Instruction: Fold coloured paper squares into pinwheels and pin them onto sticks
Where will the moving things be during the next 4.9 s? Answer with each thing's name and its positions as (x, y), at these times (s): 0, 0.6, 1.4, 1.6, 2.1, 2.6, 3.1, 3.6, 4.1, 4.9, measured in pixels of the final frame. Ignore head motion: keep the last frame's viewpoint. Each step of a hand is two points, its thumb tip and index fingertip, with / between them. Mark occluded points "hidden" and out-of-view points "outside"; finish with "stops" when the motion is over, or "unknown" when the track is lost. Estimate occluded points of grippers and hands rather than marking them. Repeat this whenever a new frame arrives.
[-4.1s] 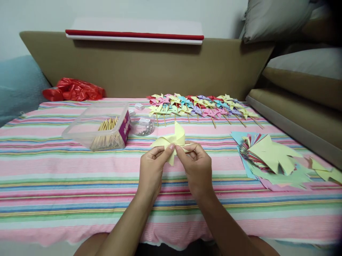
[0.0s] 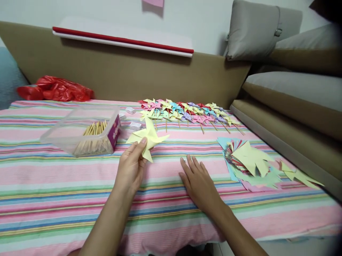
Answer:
yellow paper pinwheel: (148, 139) (162, 146) (173, 151) (174, 152) (175, 153) (176, 153) (177, 153) (181, 154) (181, 157) (177, 161)
small metal pin: hidden (182, 156) (175, 160) (176, 160) (177, 158) (177, 156) hidden hidden hidden hidden
left hand: (148, 139)/(146, 139) (160, 148)/(158, 155) (174, 154)/(169, 161) (175, 155)/(170, 162) (176, 156)/(172, 163) (175, 157)/(175, 158) (176, 157)/(178, 152) (178, 159)/(179, 154) (176, 161)/(178, 156) (174, 163)/(178, 160)
right hand: (181, 174)/(180, 160) (188, 158)/(186, 157) (179, 159)/(176, 160) (179, 161)/(176, 161) (179, 159)/(178, 159) (179, 158)/(178, 159) (179, 156)/(179, 158) (180, 157)/(181, 149) (181, 158)/(181, 154) (182, 160)/(184, 158)

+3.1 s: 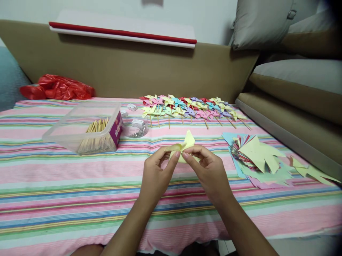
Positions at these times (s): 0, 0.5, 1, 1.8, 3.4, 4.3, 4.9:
yellow paper pinwheel: (182, 149) (185, 150) (186, 153) (182, 158) (200, 133) (192, 149) (189, 156)
thin wooden stick: hidden hidden hidden hidden hidden (193, 140) (186, 144)
left hand: (180, 153)/(182, 148) (182, 156)/(183, 150) (180, 157)/(183, 152) (179, 160)/(183, 157) (108, 106)/(104, 110) (180, 164)/(183, 166) (168, 163)/(177, 159)
right hand: (184, 153)/(183, 154) (185, 154)/(185, 145) (185, 155)/(185, 150) (187, 156)/(189, 154) (200, 135)/(198, 133) (200, 142)/(199, 141) (196, 150)/(197, 147)

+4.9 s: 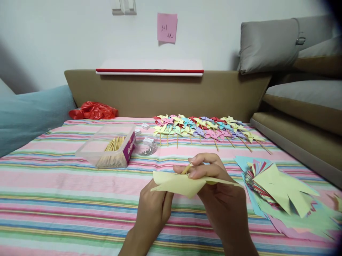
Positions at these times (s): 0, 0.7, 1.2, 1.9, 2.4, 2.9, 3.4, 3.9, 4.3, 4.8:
yellow paper pinwheel: (188, 183) (187, 183) (189, 180) (195, 194) (197, 195) (198, 193) (198, 188) (193, 167) (145, 154) (153, 154)
thin wooden stick: (185, 171) (185, 173) (189, 171) (192, 183) (193, 182) (193, 183) (190, 182) (181, 179) (157, 168) (163, 169)
small metal pin: hidden hidden hidden hidden hidden hidden hidden hidden (147, 153) (159, 154)
left hand: (171, 187)/(179, 184) (168, 187)/(174, 187) (168, 186)/(175, 182) (170, 197)/(181, 188) (170, 199)/(183, 188) (171, 198)/(182, 187) (169, 197)/(182, 185) (174, 192)/(183, 185) (164, 171)/(163, 172) (169, 173)/(169, 175)
right hand: (190, 180)/(189, 179) (190, 181)/(188, 180) (196, 174)/(196, 174) (205, 186)/(205, 186) (204, 183)/(201, 186) (201, 182)/(200, 185) (203, 175)/(203, 178) (196, 164)/(198, 157) (171, 173)/(170, 180) (168, 184)/(165, 191)

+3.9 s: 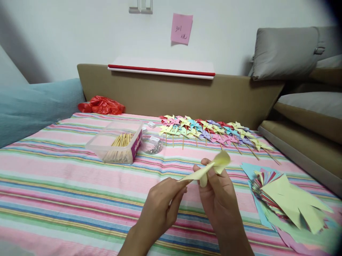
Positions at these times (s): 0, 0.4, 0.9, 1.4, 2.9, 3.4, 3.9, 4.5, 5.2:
yellow paper pinwheel: (209, 169) (156, 151) (164, 152) (174, 130) stops
yellow slit paper square: (296, 201) (296, 201) (296, 201) (296, 201) (296, 201) (296, 201) (296, 201) (300, 193) outside
thin wooden stick: (191, 179) (165, 166) (171, 168) hidden hidden hidden hidden hidden hidden
small metal pin: hidden (156, 150) (167, 153) hidden hidden hidden hidden hidden hidden
left hand: (183, 192)/(193, 185) (173, 170)/(171, 171) (177, 173)/(176, 175) (182, 182)/(182, 204) outside outside/(215, 252) (225, 255)/outside (224, 255)/outside outside
right hand: (209, 165)/(211, 159) (180, 173)/(177, 179) (175, 184)/(171, 190) (181, 143)/(183, 146) unknown

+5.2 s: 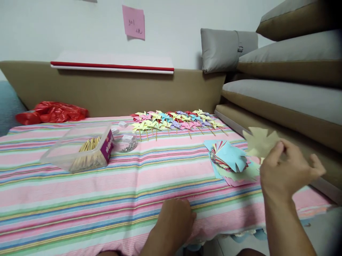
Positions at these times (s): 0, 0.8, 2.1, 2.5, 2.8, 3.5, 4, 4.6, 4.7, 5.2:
yellow slit paper square: (262, 143) (154, 160) (147, 157) (147, 156) (154, 165) (149, 157) (147, 158) (137, 156) (138, 156) (144, 155)
left hand: (192, 213)/(188, 216) (147, 157)/(151, 155) (148, 160)/(143, 156) (147, 160)/(141, 160) (153, 167)/(148, 159) (146, 159)/(147, 161) (144, 158)/(144, 164) (136, 157)/(136, 162) (137, 157)/(137, 162) (143, 159)/(141, 164)
right hand: (278, 145)/(276, 139) (160, 148)/(162, 144) (151, 160)/(153, 163) (155, 153)/(159, 148) (152, 163)/(150, 162) (149, 154)/(145, 151) (150, 155)/(148, 156) (147, 172)/(144, 171) (147, 169)/(145, 170) (147, 160)/(150, 163)

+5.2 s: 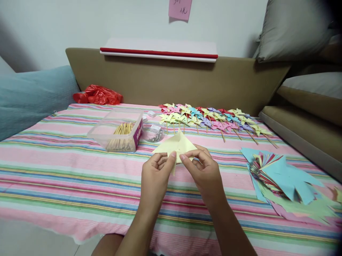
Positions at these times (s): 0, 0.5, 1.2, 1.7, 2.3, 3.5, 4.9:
yellow slit paper square: (177, 148) (179, 149) (179, 148) (188, 164) (191, 148) (170, 148) (176, 150)
left hand: (179, 153)/(174, 157) (182, 154)/(176, 158) (178, 152)/(174, 161) (188, 164)/(178, 174) (192, 159)/(187, 151) (171, 148)/(170, 153) (176, 152)/(174, 160)
right hand: (182, 155)/(184, 158) (182, 155)/(184, 159) (180, 156)/(193, 146) (188, 163)/(182, 156) (190, 150)/(186, 144) (181, 161)/(178, 162) (177, 162)/(180, 160)

